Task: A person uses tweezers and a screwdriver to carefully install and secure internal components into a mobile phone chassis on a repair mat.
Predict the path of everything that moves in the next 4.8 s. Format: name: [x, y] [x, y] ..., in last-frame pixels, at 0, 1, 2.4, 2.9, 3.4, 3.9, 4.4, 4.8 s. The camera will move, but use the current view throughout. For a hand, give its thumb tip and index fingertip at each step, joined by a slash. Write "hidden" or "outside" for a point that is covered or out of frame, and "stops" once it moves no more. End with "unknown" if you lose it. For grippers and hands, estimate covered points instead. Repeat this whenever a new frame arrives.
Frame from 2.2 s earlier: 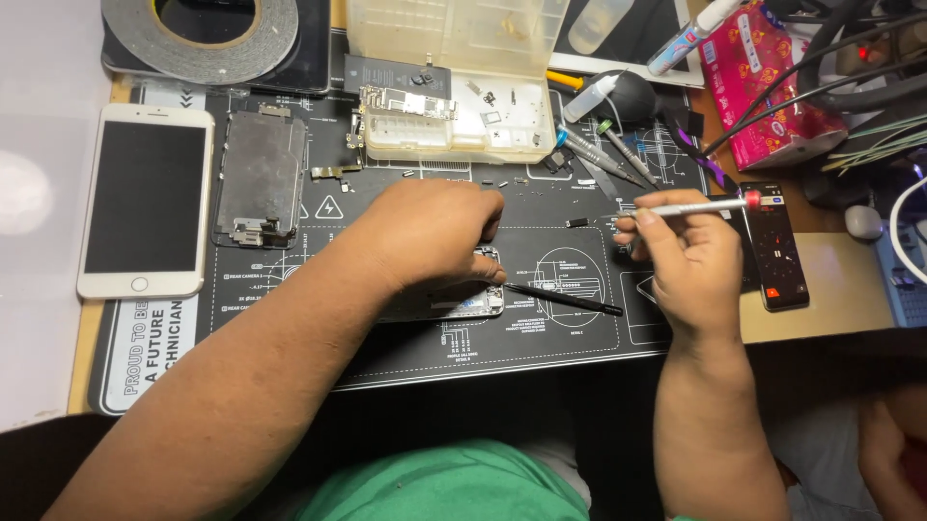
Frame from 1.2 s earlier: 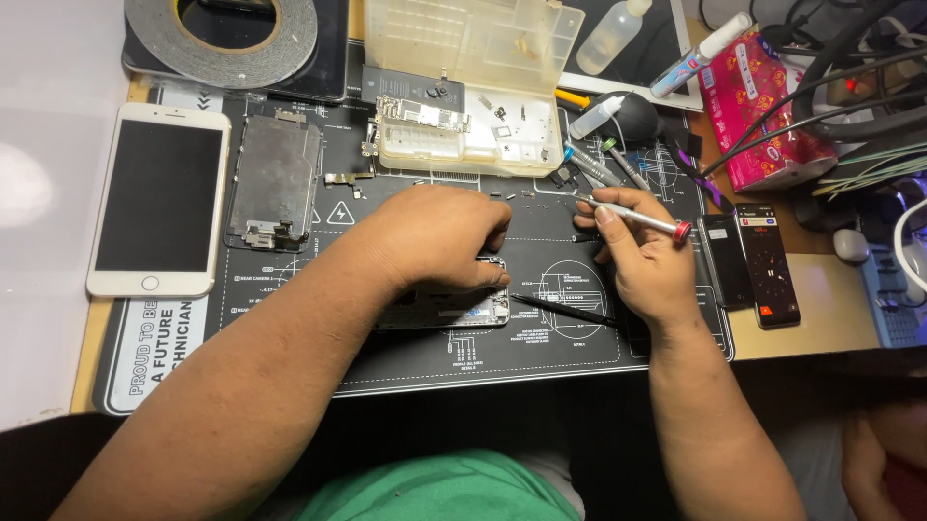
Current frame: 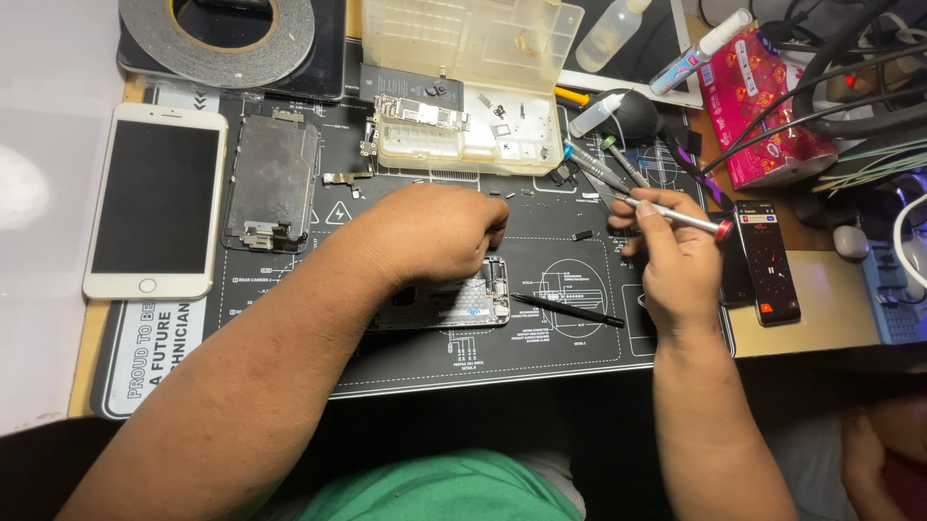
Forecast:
silver screwdriver with red cap: [672, 214] [675, 229] [614, 243] [631, 259] [600, 268] [605, 255] [602, 295] [628, 269]
black tweezers: [568, 310] [568, 310] [568, 310] [568, 310] [568, 310] [568, 310] [551, 299] [562, 275]
small black phone component: [584, 234] [584, 234] [574, 235] [561, 264] [529, 294] [543, 264] [544, 303] [543, 280]
right hand: [642, 205]/[634, 196] [645, 213]/[634, 201] [566, 244]/[597, 248] [573, 250]/[606, 256] [538, 281]/[581, 265] [555, 249]/[586, 252] [547, 289]/[575, 301] [578, 259]/[609, 267]

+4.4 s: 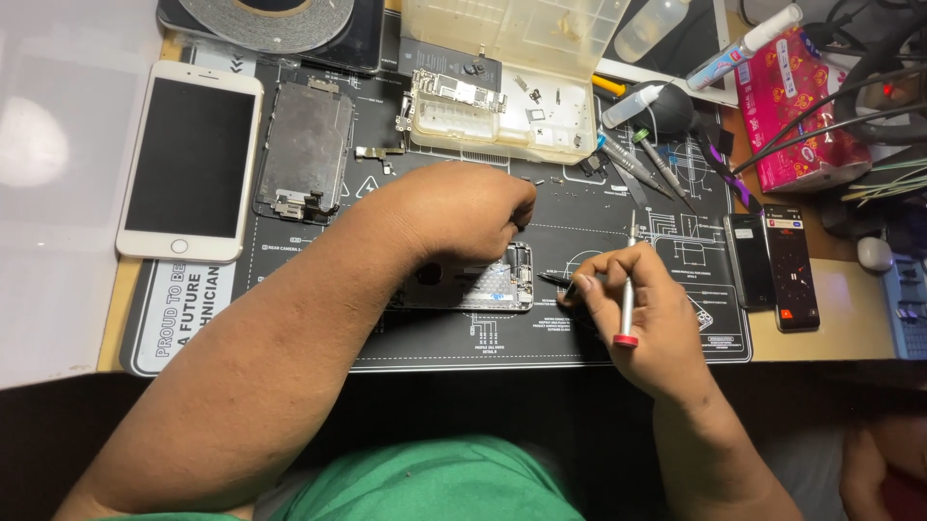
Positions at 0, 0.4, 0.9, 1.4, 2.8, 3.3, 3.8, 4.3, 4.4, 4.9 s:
silver screwdriver with red cap: [629, 287] [657, 262] [646, 252] [659, 252] [648, 265] [644, 271] [643, 272] [641, 276] [640, 277] [588, 337]
black tweezers: [577, 288] [591, 264] [601, 274] stops
small black phone component: [569, 291] [571, 268] [572, 236] [570, 224] hidden hidden hidden hidden hidden hidden
left hand: [507, 230]/[513, 229] [512, 231]/[516, 229] [564, 252]/[576, 195] [564, 239]/[578, 212] [513, 281]/[533, 269] [516, 292]/[531, 268] [514, 298]/[528, 270] stops
right hand: [572, 278]/[600, 291] [606, 250]/[637, 259] [601, 227]/[627, 243] [601, 232]/[641, 240] [590, 256]/[632, 257] [587, 266]/[629, 263] [588, 269]/[629, 268] [584, 273]/[628, 271] [583, 276]/[626, 274] [547, 324]/[576, 350]

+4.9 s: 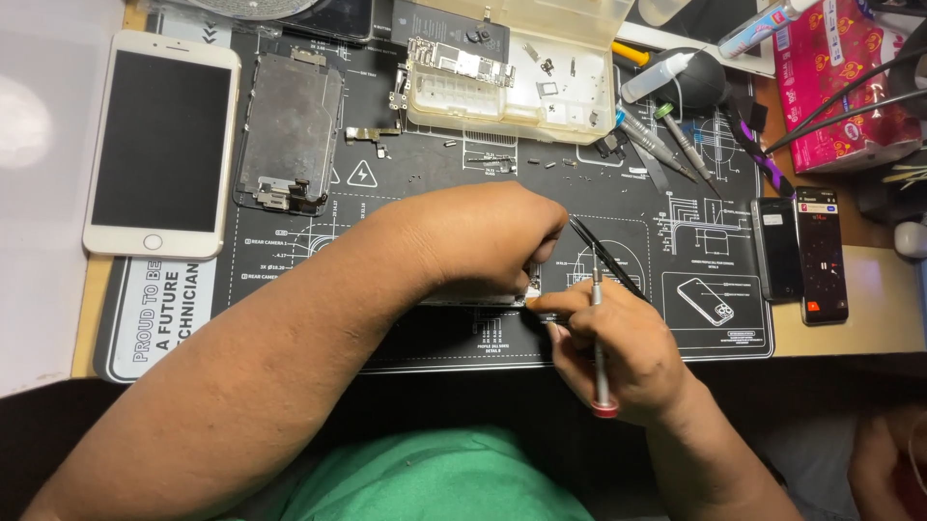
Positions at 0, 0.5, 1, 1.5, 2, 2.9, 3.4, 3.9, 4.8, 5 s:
silver screwdriver with red cap: [598, 340] [565, 338] [564, 342] [562, 345] [566, 343] [721, 208] [705, 218] [665, 211] [668, 219] [675, 219]
left hand: [522, 289]/[529, 264] [515, 290]/[525, 264] [524, 293]/[548, 259] [510, 271]/[489, 226] [528, 298]/[498, 236] [529, 295]/[497, 235] [523, 286]/[497, 231] stops
right hand: [554, 324]/[585, 354] [549, 335]/[551, 346] [547, 341]/[553, 347] [554, 341]/[552, 354] [549, 335]/[552, 354] [686, 193]/[689, 190] [675, 206]/[677, 198] [638, 208]/[638, 193] [643, 211]/[650, 199] [644, 210]/[658, 199]

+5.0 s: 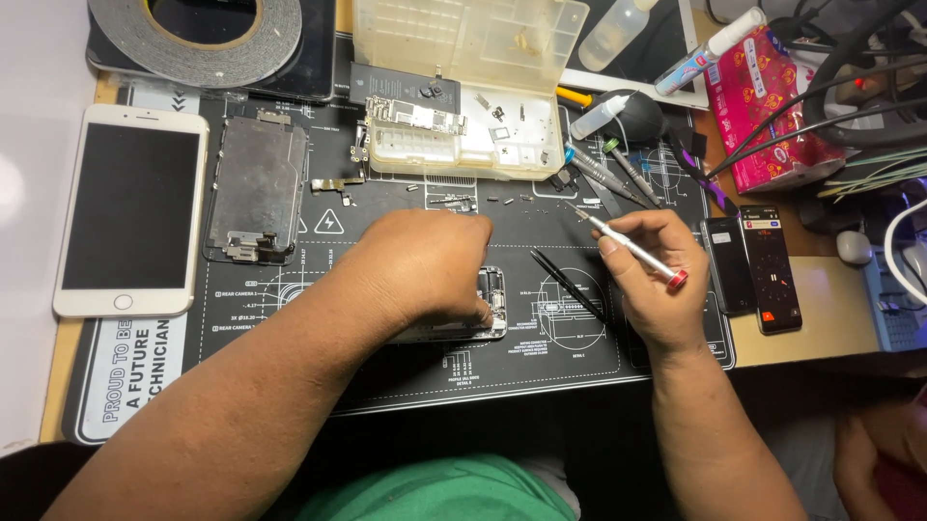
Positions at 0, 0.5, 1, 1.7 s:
silver screwdriver with red cap: [629, 245] [705, 154] [649, 119] [620, 127]
right hand: [600, 238]/[612, 227] [663, 151]/[667, 136] [615, 113]/[620, 107] [596, 126]/[600, 118]

